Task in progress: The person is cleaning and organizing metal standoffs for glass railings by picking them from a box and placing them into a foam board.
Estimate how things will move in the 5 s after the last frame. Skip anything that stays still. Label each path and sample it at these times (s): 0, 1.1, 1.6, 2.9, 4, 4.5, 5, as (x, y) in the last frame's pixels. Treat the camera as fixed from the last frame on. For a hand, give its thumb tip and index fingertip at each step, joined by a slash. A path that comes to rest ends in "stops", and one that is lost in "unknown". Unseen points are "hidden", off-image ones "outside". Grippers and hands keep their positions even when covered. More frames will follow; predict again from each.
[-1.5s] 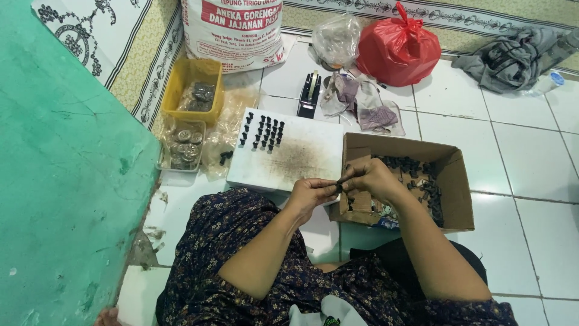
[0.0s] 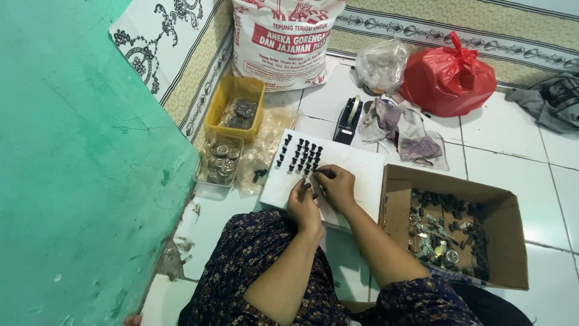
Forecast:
left hand: (310, 191)/(304, 180) (410, 213)/(417, 204) (424, 239)/(426, 239) (428, 231)/(427, 227) (418, 240)/(413, 233) (427, 246)/(421, 237) (420, 237)/(412, 223)
right hand: (317, 175)/(318, 171) (458, 234)/(461, 228) (448, 245)/(450, 247) (439, 235)/(442, 234) (432, 241)/(425, 241) (438, 230)/(441, 228) (432, 228)/(432, 218)

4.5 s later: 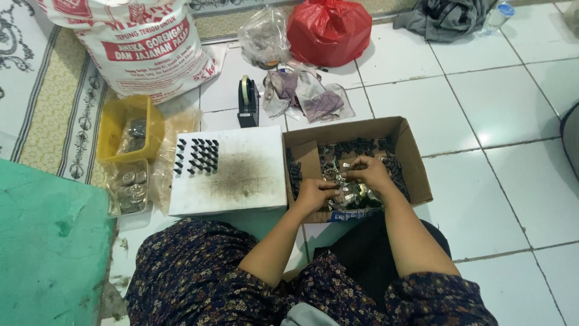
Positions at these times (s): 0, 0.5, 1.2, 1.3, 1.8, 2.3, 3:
small black standoff: hidden (309, 181) (273, 192) (273, 192) (276, 196) (268, 192) (261, 182)
left hand: (338, 192)/(335, 185) (309, 188)/(305, 178) (276, 198)/(274, 190) (274, 199)/(273, 191) (275, 202)/(275, 193) (266, 196)/(265, 189) (259, 188)/(259, 181)
right hand: (344, 174)/(348, 170) (317, 176)/(319, 167) (277, 192)/(277, 184) (277, 191)/(278, 183) (277, 200)/(279, 192) (265, 193)/(269, 186) (259, 179)/(259, 179)

